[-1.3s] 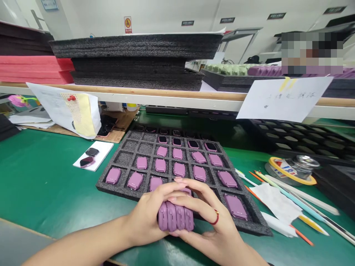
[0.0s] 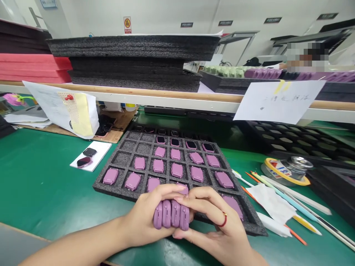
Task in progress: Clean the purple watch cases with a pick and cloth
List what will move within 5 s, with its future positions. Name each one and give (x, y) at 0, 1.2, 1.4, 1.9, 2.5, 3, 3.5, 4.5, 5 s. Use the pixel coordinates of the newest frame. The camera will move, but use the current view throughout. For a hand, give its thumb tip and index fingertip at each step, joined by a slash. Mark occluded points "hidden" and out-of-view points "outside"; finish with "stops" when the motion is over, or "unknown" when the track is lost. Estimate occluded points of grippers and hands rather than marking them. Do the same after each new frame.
stack of purple watch cases: (171, 215) (166, 202) (161, 198) (165, 202) (166, 203) (168, 204) (166, 202) stops
small folded white cloth: (273, 225) (273, 225) (273, 225) (272, 213) (239, 213) (199, 213) (183, 198) (181, 205) (182, 205)
left hand: (184, 233)/(182, 188) (187, 224)/(172, 193) (178, 209)/(169, 187) (178, 210)/(173, 188) (177, 211)/(174, 184) (179, 219)/(177, 185) (179, 217)/(179, 195) stops
right hand: (175, 229)/(176, 201) (187, 212)/(184, 218) (189, 217)/(185, 205) (268, 205)/(264, 202) (297, 147)/(299, 148) (189, 206)/(185, 207) (187, 200)/(184, 201) (188, 200)/(182, 204) (190, 199)/(181, 205)

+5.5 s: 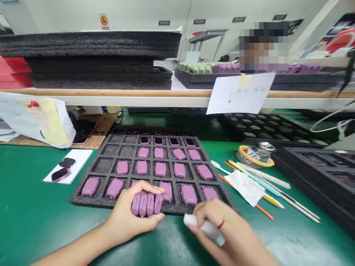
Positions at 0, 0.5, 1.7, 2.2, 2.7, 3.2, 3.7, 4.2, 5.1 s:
small folded white cloth: (204, 228) (196, 232) stops
orange plastic pick: (260, 208) (260, 208) (241, 169) (200, 216) (201, 209) (203, 213) (201, 208) (202, 204) (200, 204)
right hand: (193, 216)/(196, 222) (243, 189)/(246, 196) (201, 163)/(198, 171) (175, 209)/(167, 212) (171, 206)/(166, 209) (170, 208)/(165, 212) (172, 208)/(167, 212) (172, 206)/(167, 211) (171, 203)/(168, 211)

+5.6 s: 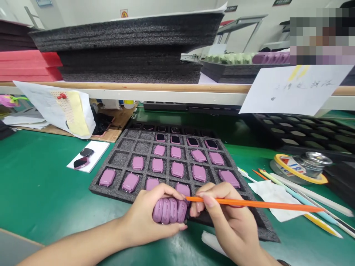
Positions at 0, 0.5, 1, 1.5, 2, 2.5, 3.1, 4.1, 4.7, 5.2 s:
stack of purple watch cases: (170, 211) (168, 211) (166, 209) (165, 206) (165, 206) (163, 205) (161, 202) (165, 209) (166, 212) (165, 216)
small folded white cloth: (212, 242) (212, 242) (195, 220) (180, 202) (181, 203) (197, 206) (219, 248) stops
orange plastic pick: (254, 205) (258, 226) (228, 225) (204, 224) (205, 225) (224, 234) (291, 212) (270, 249) (259, 258) (286, 250)
white and yellow toothbrush: (311, 217) (311, 217) (311, 217) (311, 217) (311, 217) (311, 217) (311, 217) (223, 210) (214, 227) (237, 206)
thin white wipe sheet: (278, 198) (278, 198) (278, 198) (278, 198) (278, 198) (278, 198) (278, 198) (233, 222) (223, 235) (252, 228)
left hand: (183, 228)/(179, 200) (182, 228)/(183, 200) (182, 225)/(181, 201) (180, 224)/(178, 201) (180, 224)/(177, 201) (178, 220)/(177, 199) (175, 211)/(174, 194) (180, 226)/(179, 203) (180, 226)/(178, 202) (184, 237)/(174, 194)
right hand: (205, 195)/(202, 206) (221, 198)/(207, 194) unknown

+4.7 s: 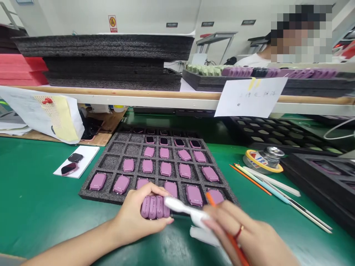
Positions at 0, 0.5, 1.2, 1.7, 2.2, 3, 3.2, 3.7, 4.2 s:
stack of purple watch cases: (155, 208) (154, 210) (155, 217) (152, 212) (157, 213) (155, 202) (154, 197) (151, 208) (154, 211)
orange plastic pick: (230, 235) (248, 225) (225, 219) (168, 220) (179, 218) (204, 211) (213, 207) (190, 215) (193, 213)
white and yellow toothbrush: (195, 214) (213, 194) (253, 202) stops
thin white wipe sheet: (202, 219) (223, 210) (253, 204) stops
left hand: (168, 219)/(166, 198) (171, 227)/(161, 190) (172, 236)/(160, 190) (169, 227)/(154, 169) (172, 227)/(157, 175) (168, 215)/(162, 180) (168, 208)/(164, 182) (172, 229)/(158, 180) (168, 224)/(163, 190)
right hand: (209, 214)/(202, 213) (226, 210)/(217, 199) (187, 219)/(179, 199) (142, 220)/(143, 200) (144, 230)/(146, 197) (172, 193)/(170, 173) (179, 199)/(175, 179) (163, 223)/(160, 199) (165, 224)/(161, 202)

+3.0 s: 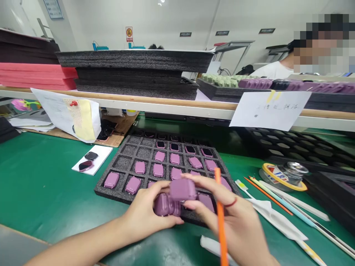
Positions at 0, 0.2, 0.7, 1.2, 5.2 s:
stack of purple watch cases: (167, 205) (166, 200) (166, 210) (168, 213) (171, 205)
orange plastic pick: (221, 218) (230, 216) (207, 220) (209, 218) hidden
left hand: (180, 219)/(174, 184) (180, 213)/(177, 186) (185, 233)/(172, 183) (181, 228)/(177, 194) (179, 210)/(175, 197)
right hand: (188, 197)/(187, 178) (194, 204)/(191, 184) (178, 225)/(176, 201) (180, 227)/(177, 205) unknown

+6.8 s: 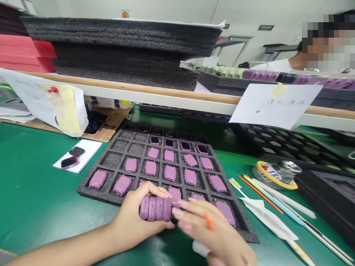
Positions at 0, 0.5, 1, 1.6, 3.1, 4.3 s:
small folded white cloth: (201, 249) (201, 249) (201, 249) (201, 249) (184, 202) (178, 218)
orange plastic pick: (209, 221) (217, 212) (250, 233) (285, 186) (274, 215) (274, 215)
left hand: (173, 225)/(164, 201) (173, 231)/(167, 201) (175, 239)/(172, 203) (173, 240)/(172, 205) (174, 237)/(165, 201) (175, 234)/(167, 202)
right hand: (205, 240)/(178, 214) (203, 230)/(180, 199) (195, 206)/(187, 204) (259, 201)/(268, 222) (181, 200)/(178, 200) (180, 209)/(174, 213)

